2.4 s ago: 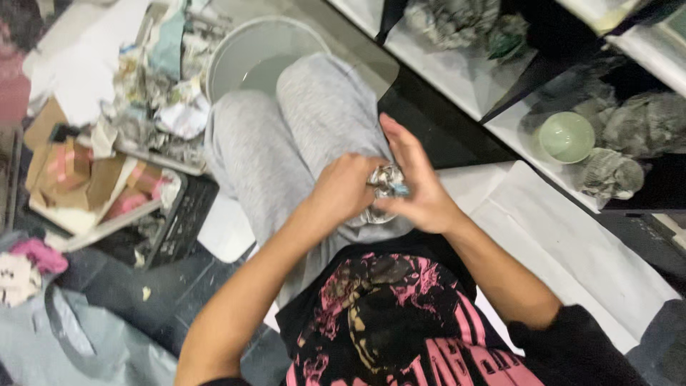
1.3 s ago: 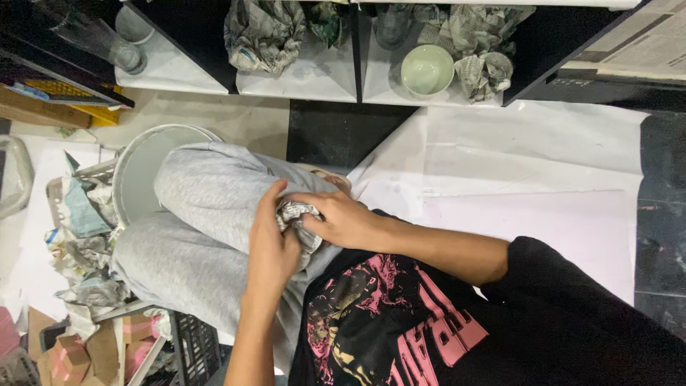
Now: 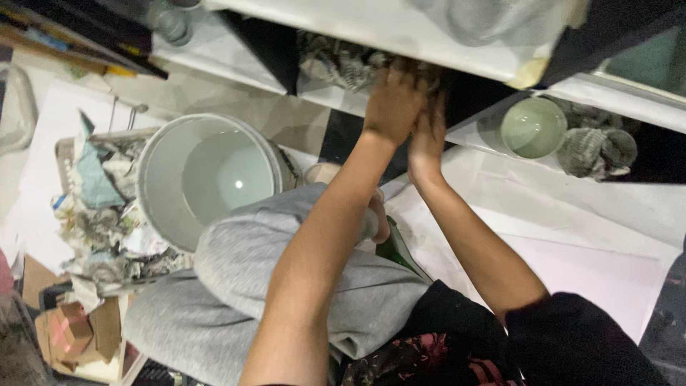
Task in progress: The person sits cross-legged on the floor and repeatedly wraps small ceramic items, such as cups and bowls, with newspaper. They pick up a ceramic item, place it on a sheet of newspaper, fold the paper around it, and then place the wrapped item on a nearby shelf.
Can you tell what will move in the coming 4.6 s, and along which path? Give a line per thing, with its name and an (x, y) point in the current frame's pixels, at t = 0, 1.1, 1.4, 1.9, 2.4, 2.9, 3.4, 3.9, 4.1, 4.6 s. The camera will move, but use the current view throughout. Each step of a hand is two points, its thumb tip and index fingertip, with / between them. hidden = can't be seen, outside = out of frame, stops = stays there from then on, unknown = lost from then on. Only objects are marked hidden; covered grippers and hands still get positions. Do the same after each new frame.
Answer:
colourful printed paper sheet: (121, 287) (121, 287) (160, 262) (166, 269) (64, 350) (47, 333) (76, 348) (206, 293) (205, 288) (137, 327)
newspaper sheet with blue headline 'Bước chuyển': hidden hidden hidden hidden hidden hidden hidden hidden (173, 242) (83, 327)
left hand: (417, 104)/(420, 75) outside (137, 378)/(131, 381) (132, 373)/(125, 376) outside outside (56, 350)/(45, 346) (220, 305)/(228, 306) (220, 302)/(229, 302) (102, 339)/(93, 326)
right hand: (424, 113)/(434, 95) (159, 297)/(151, 297) (162, 274)/(176, 241) (161, 271)/(169, 251) (101, 342)/(90, 341) (45, 301)/(32, 279) (90, 345)/(63, 360) (202, 272)/(200, 268) (197, 263)/(193, 254) (86, 335)/(53, 316)

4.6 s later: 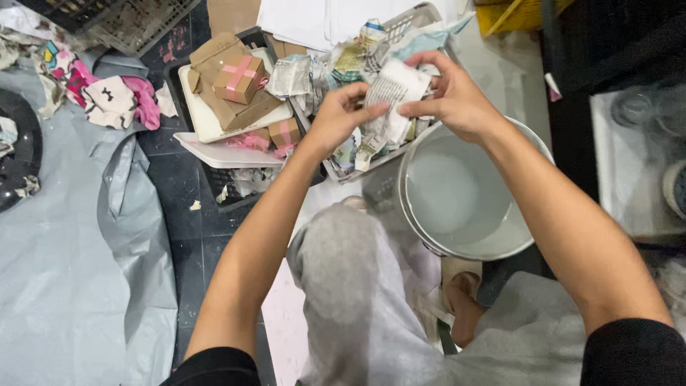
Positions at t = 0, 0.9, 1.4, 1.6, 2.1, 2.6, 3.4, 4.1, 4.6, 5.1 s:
newspaper sheet with blue headline 'Bước chuyển': (397, 94) (607, 263) (565, 249) (571, 237) (580, 212) (602, 206) (577, 264) (614, 367) (573, 325) (562, 289)
left hand: (382, 114)/(379, 93) (542, 234)/(556, 233) (528, 227)/(544, 216) (527, 202)/(537, 191) (534, 184)/(544, 169) (556, 237)/(563, 212) (471, 244)/(459, 201) (574, 352)/(622, 334) (529, 373)/(592, 374) (474, 329)/(515, 328)
right hand: (406, 109)/(413, 66) (674, 320)/outside (634, 300)/(647, 293) (617, 322)/(643, 304) (533, 314)/(584, 287) (595, 283)/(596, 257) outside outside unknown

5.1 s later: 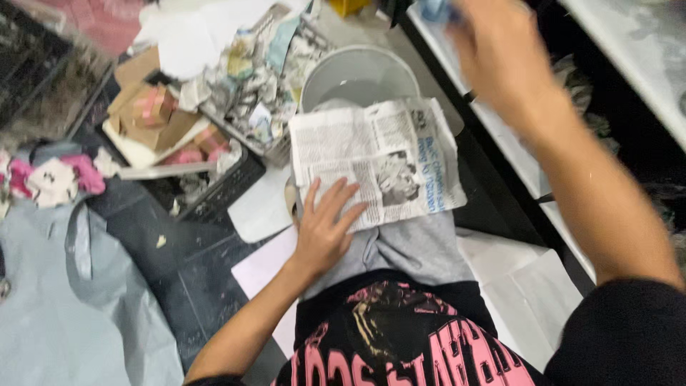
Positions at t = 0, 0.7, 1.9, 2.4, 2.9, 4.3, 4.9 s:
newspaper sheet with blue headline 'Bước chuyển': (375, 163) (382, 165) (374, 170) (373, 173) (364, 180) (423, 228) (483, 245)
small blue and white ceramic cup: (437, 11) (363, 170) (364, 191) (367, 191) (363, 201) (423, 228) (483, 245)
left hand: (346, 231)/(361, 207) (339, 217)/(335, 184) (357, 191)/(356, 184) (363, 185)/(362, 176) (358, 192)/(368, 177) (388, 181)/(408, 191) (475, 201)/(455, 225)
right hand: (459, 27)/(459, 11) (378, 203)/(363, 188) (377, 229)/(381, 185) (385, 212)/(371, 184) (376, 225)/(373, 211) (443, 223)/(444, 232) (476, 263)/(489, 241)

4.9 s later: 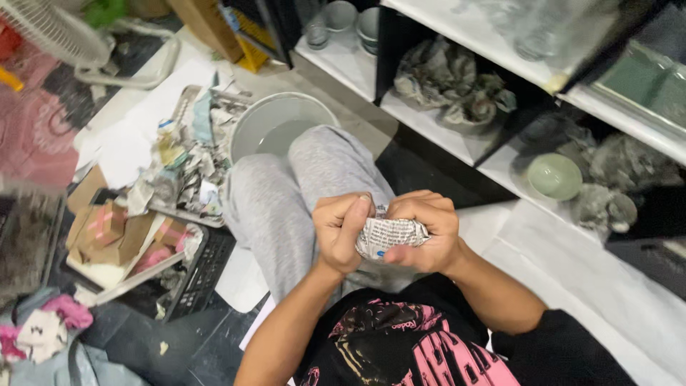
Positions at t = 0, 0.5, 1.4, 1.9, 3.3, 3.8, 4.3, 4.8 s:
newspaper sheet with blue headline 'Bước chuyển': (388, 236) (518, 154) (547, 149) (534, 122) hidden hidden hidden hidden
small blue and white ceramic cup: (388, 236) (461, 179) (495, 175) (494, 147) hidden hidden hidden hidden
yellowish folded newspaper scrap: hidden hidden hidden hidden (209, 191) (256, 208) (243, 206) (203, 214)
left hand: (362, 202)/(363, 227) (449, 150)/(438, 165) (487, 222)/(520, 159) (484, 176)/(496, 129) (238, 249)/(222, 244) (247, 243)/(243, 244) (249, 237)/(223, 234) (215, 227)/(212, 226)
right hand: (384, 257)/(394, 229) (449, 184)/(470, 187) (499, 195)/(508, 208) (504, 147)/(514, 133) (236, 217)/(236, 213) (263, 208)/(262, 201) (240, 202)/(235, 194) (202, 203)/(204, 188)

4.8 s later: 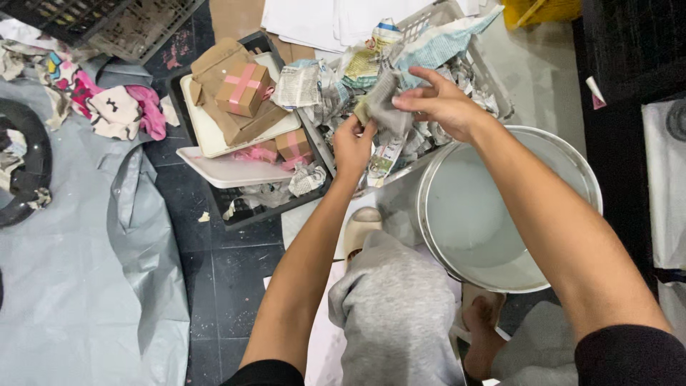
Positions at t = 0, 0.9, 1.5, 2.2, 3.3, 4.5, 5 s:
yellowish folded newspaper scrap: (381, 105) (380, 91) stops
newspaper sheet with blue headline 'Gần cơ sở': hidden (459, 177) (569, 380) (560, 369) outside (525, 355) outside
left hand: (373, 121)/(371, 115) (406, 167)/(423, 154) (528, 380)/(575, 373) (556, 369)/(584, 352) outside/(548, 366) (480, 302)/(474, 279) outside/(476, 365)
right hand: (398, 103)/(410, 70) (461, 269)/(451, 274) outside outside outside outside unknown

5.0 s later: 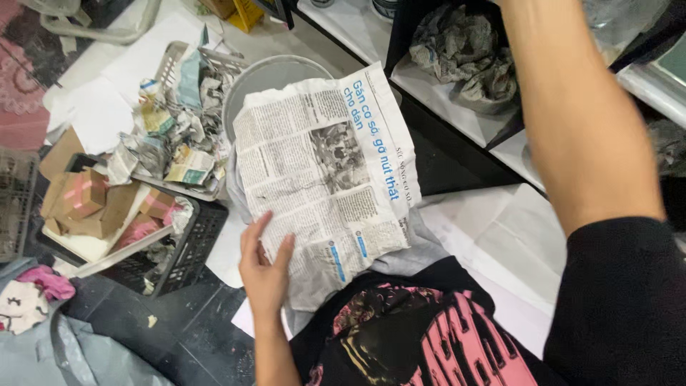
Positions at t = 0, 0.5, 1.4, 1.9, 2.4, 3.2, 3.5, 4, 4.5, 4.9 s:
newspaper sheet with blue headline 'Gần cơ sở': (324, 177) (326, 177) (308, 145) (308, 158) (295, 156) (291, 167) (283, 208) (303, 228) (321, 206) (351, 233)
white bowl with colourful pattern: hidden hidden (302, 178) (296, 181) (297, 183) (312, 183) (317, 229) (318, 240) (340, 220) (351, 233)
left hand: (292, 236)/(267, 210) (289, 241)/(262, 210) (281, 247)/(248, 211) (316, 229)/(313, 200) (312, 214)/(294, 196) (264, 229)/(263, 209) (283, 251)/(303, 209) (298, 226)/(303, 197) (305, 228)/(302, 195) (303, 233)/(322, 238)

